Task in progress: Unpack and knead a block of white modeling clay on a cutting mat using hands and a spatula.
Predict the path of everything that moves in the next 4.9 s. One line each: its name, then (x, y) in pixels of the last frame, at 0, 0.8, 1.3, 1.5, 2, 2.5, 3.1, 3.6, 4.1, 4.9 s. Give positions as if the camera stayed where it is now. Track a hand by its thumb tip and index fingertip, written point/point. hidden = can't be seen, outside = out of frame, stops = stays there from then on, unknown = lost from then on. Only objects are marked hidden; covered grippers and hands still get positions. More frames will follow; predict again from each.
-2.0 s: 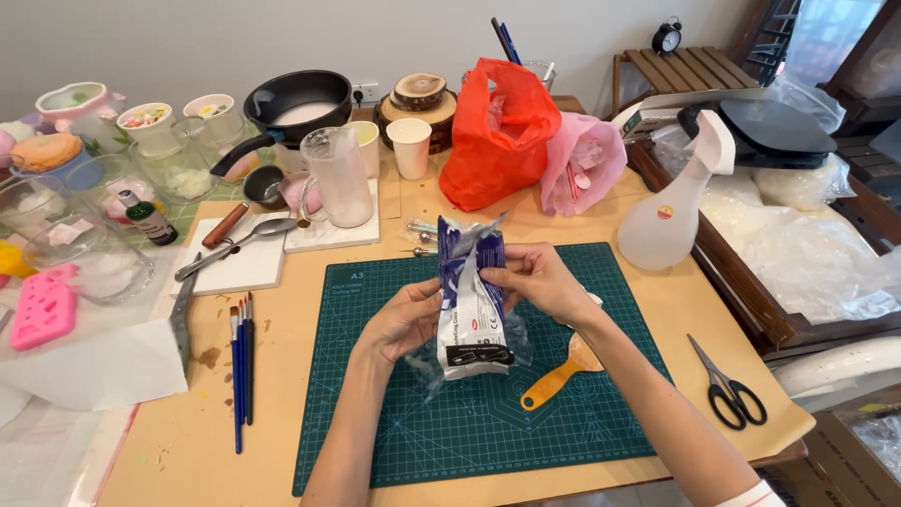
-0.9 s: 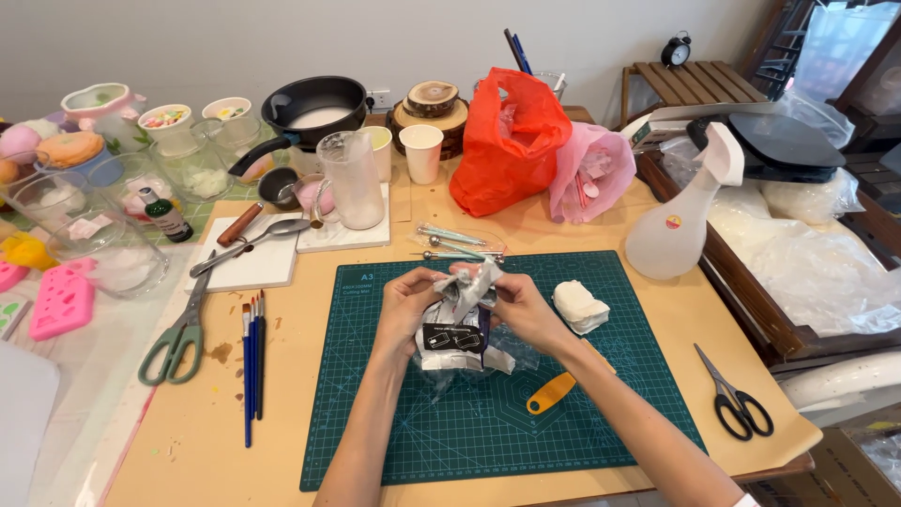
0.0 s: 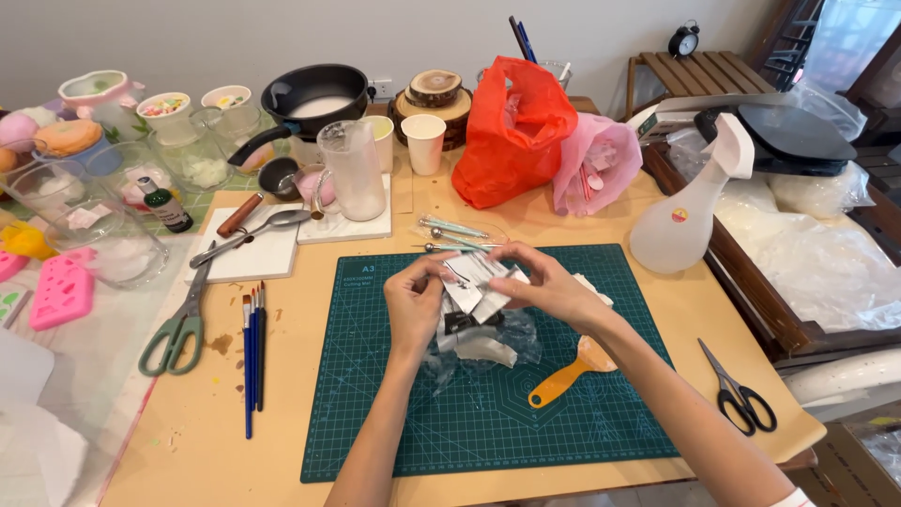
purple and white clay packet: (473, 292) (498, 264) (502, 261) (502, 261) (490, 266) (493, 278) (497, 268) (499, 263) (485, 272) (465, 284)
left hand: (441, 271)/(452, 279) (467, 285)/(463, 265) (480, 284)/(472, 276) (488, 295)/(485, 287) (495, 335)/(509, 320) (480, 296)/(483, 276) (486, 278)/(484, 264) (496, 294)/(491, 264) (480, 310)/(470, 239) (448, 272)/(427, 243)
right hand: (495, 278)/(488, 257) (506, 250)/(504, 257) (507, 251)/(505, 243) (507, 248)/(507, 248) (498, 252)/(510, 254) (496, 281)/(499, 253) (504, 274)/(500, 253) (516, 265)/(512, 260) (504, 265)/(495, 264) (481, 281)/(471, 264)

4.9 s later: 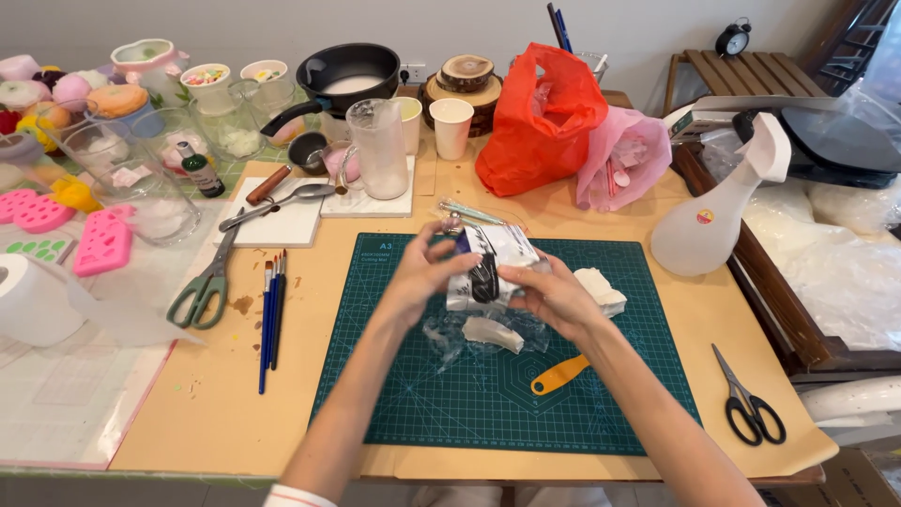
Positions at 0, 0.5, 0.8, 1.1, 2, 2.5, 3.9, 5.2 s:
purple and white clay packet: (489, 266) (379, 217) (386, 237) (394, 239) (381, 237) stops
large white clay block: (601, 292) (601, 292) (601, 292) (601, 292) (601, 292) (593, 281) (515, 312) (515, 312)
narrow white clay strip: (493, 334) (493, 334) (493, 334) (493, 334) (497, 331) (493, 302) (459, 311) (459, 311)
left hand: (473, 253)/(454, 224) (376, 239)/(379, 213) (391, 259)/(397, 220) (371, 259)/(396, 226) (489, 337)/(499, 311) (484, 316)/(492, 302) (439, 26)/(478, 46) (530, 159)/(538, 153)
right hand: (505, 264)/(496, 248) (614, 250)/(602, 234) (633, 258)/(616, 243) (628, 258)/(611, 244) (625, 335)/(624, 310) (572, 303)/(614, 262) (578, 78)/(576, 79) (561, 173)/(578, 125)

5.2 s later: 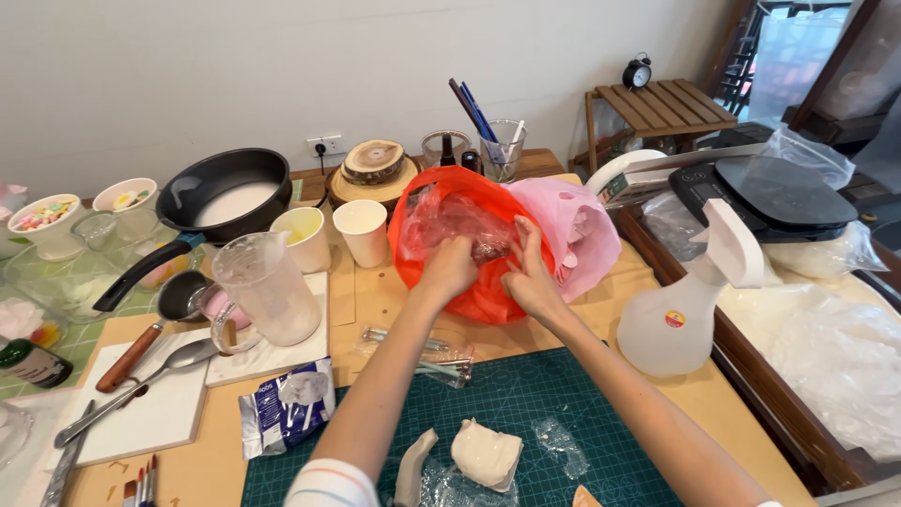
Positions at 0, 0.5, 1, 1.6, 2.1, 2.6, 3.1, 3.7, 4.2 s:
large white clay block: (486, 453) (486, 453) (486, 453) (486, 453) (477, 424) (452, 463) (458, 476) (455, 500) (461, 505)
narrow white clay strip: (412, 468) (412, 468) (412, 468) (412, 468) (415, 411) (409, 390) (452, 421) (458, 433) (464, 431)
red plastic bag: (465, 246) (475, 251) (462, 257) (443, 323) stops
small clear bag of metal cutters: (487, 248) (490, 249) (372, 265) (352, 343) (333, 422) stops
left hand: (466, 261)/(474, 250) (467, 267)/(470, 236) (349, 257)/(344, 242) (345, 378)/(317, 349) outside/(381, 506) (397, 492)/(389, 458) outside/(440, 494) outside/(430, 486) outside
right hand: (509, 279)/(517, 215) (517, 285)/(525, 219) (515, 346)/(514, 351) (527, 348)/(516, 310) outside/(502, 450) outside outside/(479, 437) outside/(452, 485) outside/(454, 502)

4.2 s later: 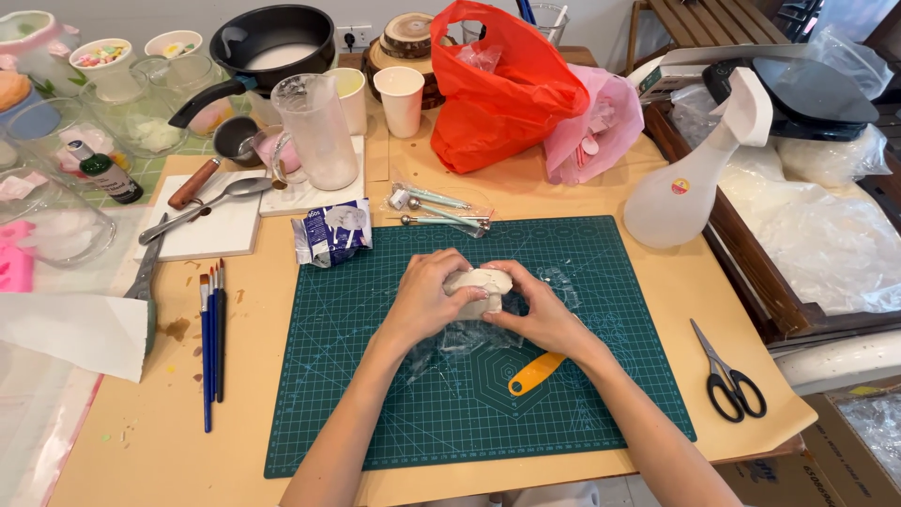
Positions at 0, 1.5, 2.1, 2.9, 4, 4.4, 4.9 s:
large white clay block: (479, 301) (494, 293) (495, 293) (508, 278) (491, 286) (483, 295) (496, 305)
narrow white clay strip: (479, 280) (431, 283) hidden hidden hidden hidden hidden
left hand: (483, 298)/(469, 279) (450, 290)/(418, 263) (478, 329)/(479, 262) (502, 317)/(495, 246) (488, 301)/(491, 256) (482, 297)/(487, 251) (485, 294)/(496, 249)
right hand: (484, 322)/(482, 269) (525, 282)/(531, 249) (509, 322)/(519, 263) (490, 313)/(506, 270) (471, 316)/(471, 293) (473, 319)/(468, 295) (515, 271)/(462, 279)

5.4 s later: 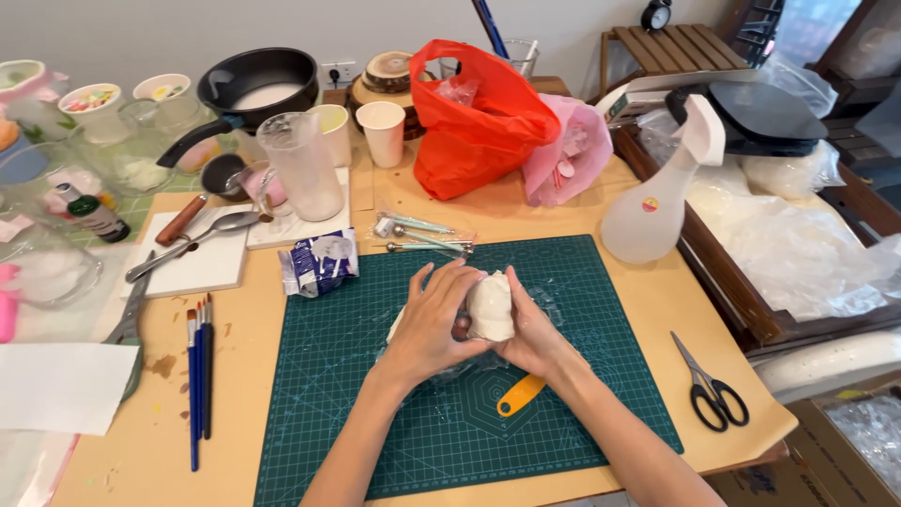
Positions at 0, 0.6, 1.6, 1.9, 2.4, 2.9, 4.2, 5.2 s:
large white clay block: (490, 307) (500, 310) (490, 333) (489, 323) (505, 301) (509, 298) (459, 288) (463, 335)
left hand: (487, 346)/(482, 274) (490, 345)/(488, 277) (485, 333)/(491, 303) (478, 305)/(492, 269) (506, 348)/(489, 264) (509, 331)/(493, 266) (476, 296)/(447, 250) (454, 298)/(441, 267)
right hand: (514, 268)/(467, 283) (517, 266)/(479, 303) (522, 268)/(464, 321) (494, 282)/(467, 318) (513, 268)/(484, 290) (524, 260)/(497, 267) (469, 336)/(455, 268) (556, 375)/(539, 355)

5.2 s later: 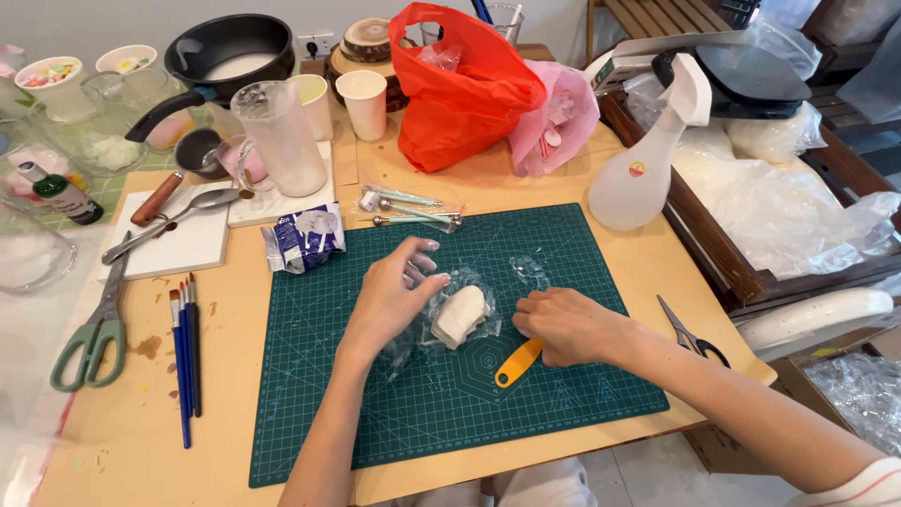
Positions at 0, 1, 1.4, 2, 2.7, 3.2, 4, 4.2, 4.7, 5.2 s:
large white clay block: (460, 315) (460, 315) (460, 315) (456, 320) (455, 318) (452, 317) (450, 335) stops
narrow white clay strip: hidden (420, 291) (420, 288) hidden hidden hidden (415, 324) stops
orange spatula: (524, 358) (493, 267) (483, 268) (482, 275) (462, 286) (458, 287) (491, 261) (507, 256) (522, 280) (538, 308)
small white clay chunk: hidden hidden hidden hidden hidden hidden (497, 331) (497, 331) (454, 312) (416, 294)
left hand: (447, 279)/(433, 248) (424, 315)/(409, 280) (438, 302)/(427, 283) (463, 339)/(446, 318) (458, 337)/(445, 313) (456, 338)/(440, 317) (447, 294)/(456, 238) (477, 303)/(477, 272) (508, 344)/(517, 314) (403, 303)/(430, 274)
right hand: (550, 353)/(534, 334) (480, 234)/(488, 263) (466, 245)/(471, 273) (464, 261)/(468, 286) (481, 204)/(489, 256) (472, 215)/(476, 260) (553, 171)/(562, 210) (586, 164)/(586, 205) (528, 299)/(538, 323) (576, 218)/(571, 269)

